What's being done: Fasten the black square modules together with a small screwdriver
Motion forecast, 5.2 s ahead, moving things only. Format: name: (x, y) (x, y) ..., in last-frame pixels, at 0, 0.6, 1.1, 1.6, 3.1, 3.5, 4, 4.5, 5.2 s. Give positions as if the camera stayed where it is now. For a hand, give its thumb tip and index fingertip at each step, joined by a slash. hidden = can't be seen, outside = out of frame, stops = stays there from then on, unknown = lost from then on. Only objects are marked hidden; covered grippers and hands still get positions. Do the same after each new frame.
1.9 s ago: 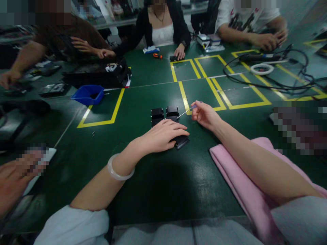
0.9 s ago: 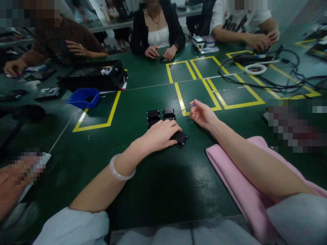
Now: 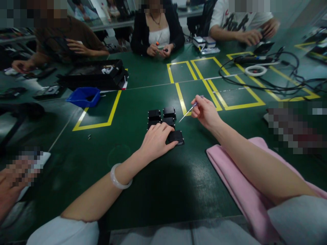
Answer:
small purple-handled screwdriver: (192, 108) (185, 114) (184, 121) (184, 121) (189, 124) (189, 124) (186, 124) (185, 126) (185, 126)
right hand: (196, 94)/(194, 104) (179, 114)/(184, 118) (177, 122)/(182, 124) (177, 122)/(181, 124) (180, 125)/(186, 128) (181, 126)/(185, 129) (178, 125)/(181, 124) (177, 126)/(183, 126) (184, 123)/(180, 121)

